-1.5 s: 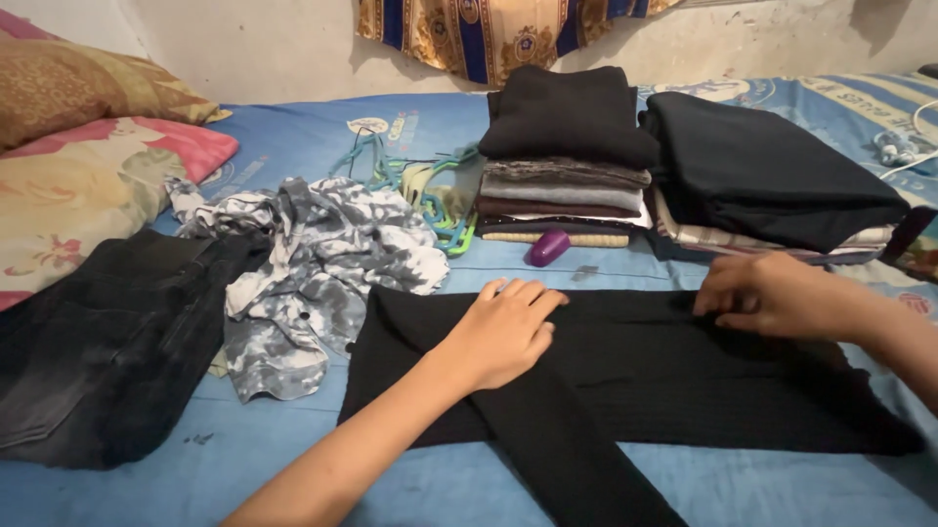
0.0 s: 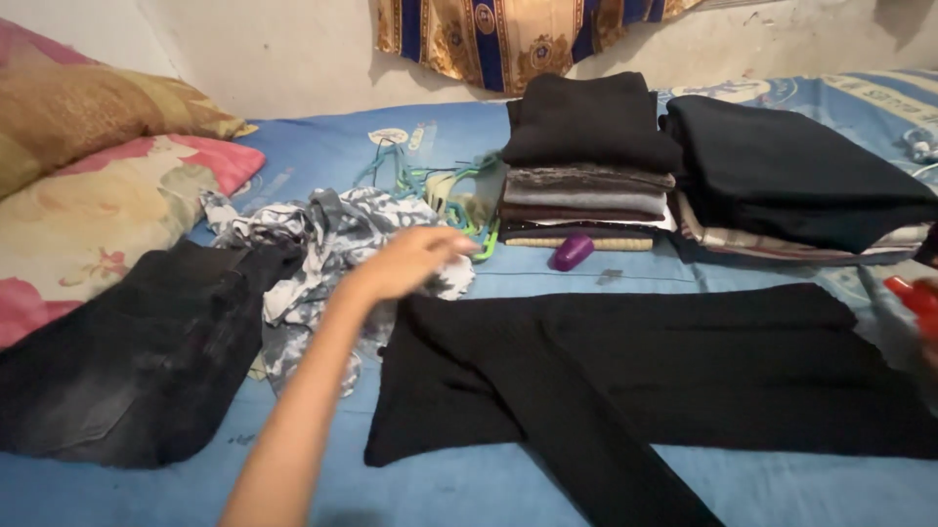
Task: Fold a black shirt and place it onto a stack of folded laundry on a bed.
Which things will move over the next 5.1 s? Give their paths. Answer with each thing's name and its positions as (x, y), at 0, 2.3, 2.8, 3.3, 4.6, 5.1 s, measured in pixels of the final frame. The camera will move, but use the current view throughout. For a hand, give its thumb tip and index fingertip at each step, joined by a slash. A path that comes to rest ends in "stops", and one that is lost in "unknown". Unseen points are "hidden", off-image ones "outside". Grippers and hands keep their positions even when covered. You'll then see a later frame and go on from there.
orange spray bottle: (920, 305) outside stops
left hand: (470, 246)/(475, 252) (470, 256)/(483, 248) (523, 343)/(539, 324) (514, 278)/(539, 307) (617, 387)/(632, 326) (507, 304)/(504, 300)

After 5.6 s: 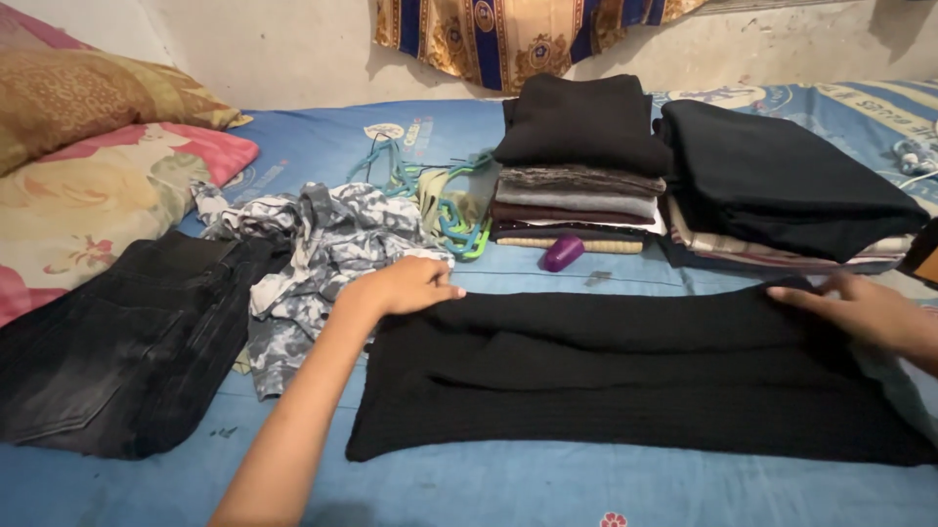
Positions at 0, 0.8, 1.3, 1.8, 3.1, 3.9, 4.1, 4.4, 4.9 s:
black ribbed shirt: (623, 373) (635, 359) (496, 365) (477, 366) (491, 359) (581, 369) (581, 394) (593, 405) (581, 378)
left hand: (462, 294)/(437, 292) (471, 261)/(477, 275) (413, 224)/(425, 243) (402, 305)/(390, 288) (455, 441)/(501, 350) (471, 296)/(489, 261) (488, 351)/(498, 324) (612, 305)/(584, 263) (657, 499)/(725, 413)
right hand: (778, 291)/(826, 293) (755, 215)/(780, 207) (366, 295)/(407, 307) (479, 389)/(452, 307) (586, 384)/(530, 340) (670, 286)/(635, 274) (658, 322)/(657, 294) (640, 275)/(619, 272) (643, 264)/(630, 278)

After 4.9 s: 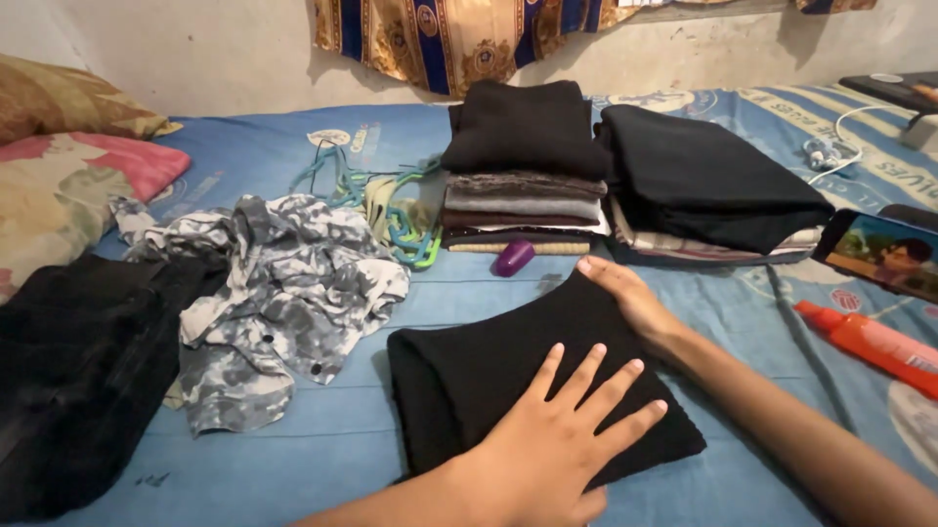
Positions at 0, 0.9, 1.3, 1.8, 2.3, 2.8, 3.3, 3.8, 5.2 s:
black ribbed shirt: (528, 381) (566, 406) (557, 400) (558, 397) (587, 348) (600, 339) (590, 349) (580, 349) (598, 350)
left hand: (601, 499)/(661, 409) (519, 432)/(585, 397) (435, 433)/(355, 440) (484, 433)/(441, 373) (519, 310)/(494, 284) (516, 328)/(505, 313) (561, 451)/(514, 431) (510, 382)/(487, 421) (575, 328)/(514, 279)
right hand: (586, 264)/(575, 278) (624, 338)/(586, 317) (583, 295)/(587, 331) (544, 318)/(516, 316) (630, 290)/(618, 279) (653, 273)/(643, 263) (576, 358)/(558, 289) (549, 405)/(529, 324) (620, 323)/(620, 282)

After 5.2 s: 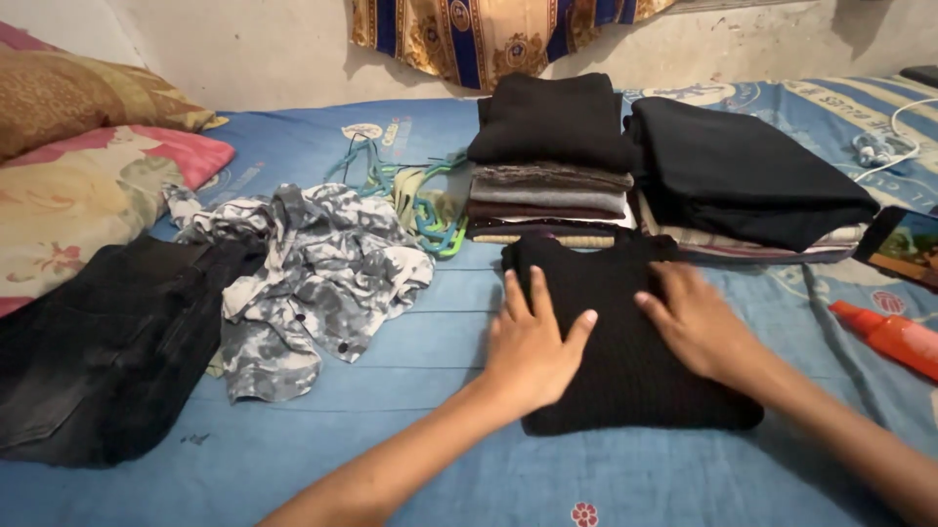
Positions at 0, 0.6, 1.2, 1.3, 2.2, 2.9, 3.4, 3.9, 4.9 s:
black ribbed shirt: (616, 340) (612, 329) (585, 333) (583, 334) (591, 340) stops
left hand: (592, 316)/(532, 269) (541, 290)/(525, 274) (524, 277)/(478, 230) (516, 283)/(476, 226) (585, 320)/(559, 272) (540, 298)/(551, 269) unknown
right hand: (638, 314)/(639, 274) (653, 266)/(647, 263) (635, 282)/(633, 261) (637, 285)/(638, 259) (654, 266)/(671, 207) (565, 454)/(498, 424) (557, 463)/(504, 432) (547, 485)/(491, 442) (625, 302)/(618, 273)

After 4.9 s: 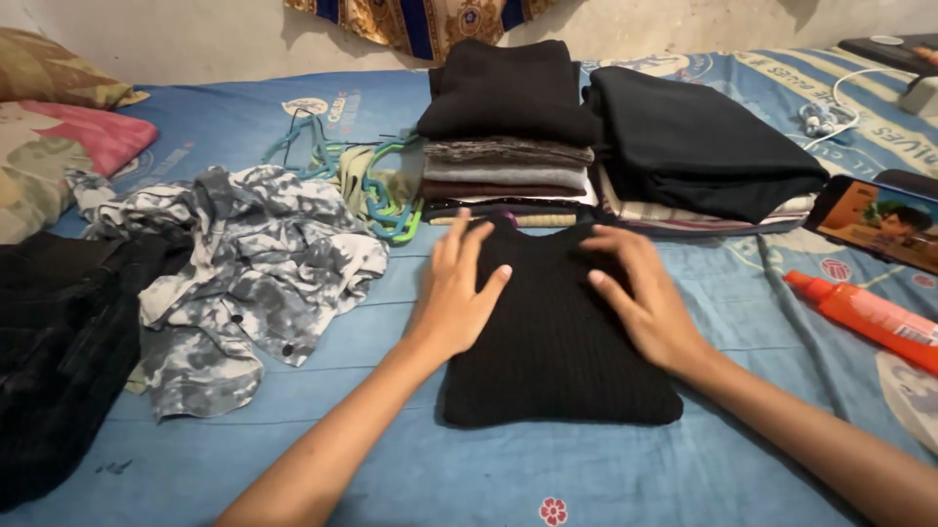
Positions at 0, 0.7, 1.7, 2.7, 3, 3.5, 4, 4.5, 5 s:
black ribbed shirt: (557, 325) (550, 323) (555, 3) (505, 98) (522, 89) (519, 103) (522, 122) (522, 119) (530, 128)
left hand: (507, 271)/(489, 227) (486, 254)/(432, 232) outside (449, 102)/(440, 125) (427, 107)/(419, 110) (432, 137)/(427, 111) (496, 44)/outside (516, 127)/(512, 88) (520, 132)/(505, 96)
right hand: (591, 278)/(584, 248) (611, 259)/(607, 262) outside (564, 90)/(571, 76) (614, 75)/(619, 49) (604, 102)/(596, 76) (554, 65)/(563, 41) (522, 145)/(528, 100) (533, 104)/(528, 98)

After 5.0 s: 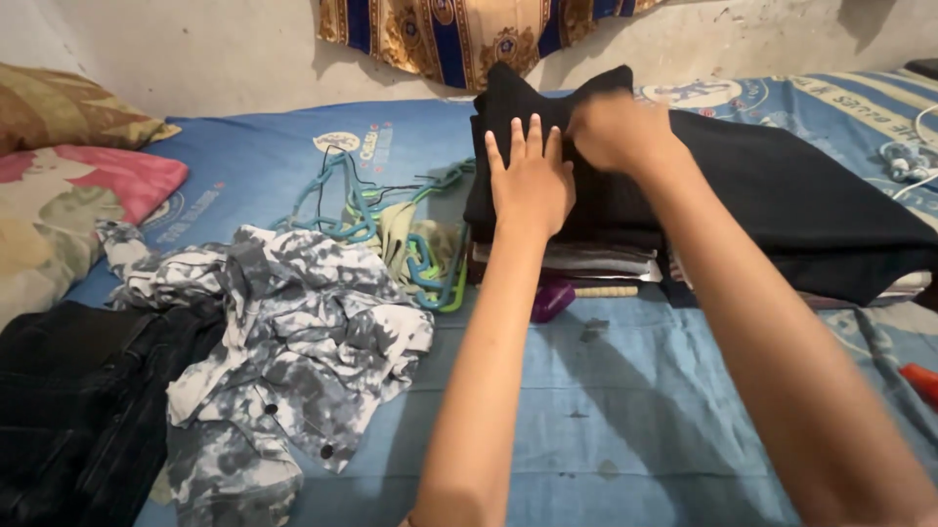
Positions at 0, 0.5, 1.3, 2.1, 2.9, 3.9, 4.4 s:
left hand: (566, 164)/(549, 123) (567, 212)/(555, 152) (569, 180)/(554, 140) (588, 188)/(556, 140) (596, 192)/(563, 147) (492, 84)/(471, 114) (512, 72)/(489, 84)
right hand: (581, 133)/(573, 125) (473, 142)/(514, 93) (522, 95)/(519, 104) (611, 99)/(647, 83) (598, 84)/(611, 50) (518, 155)/(557, 106) (524, 153)/(558, 107)

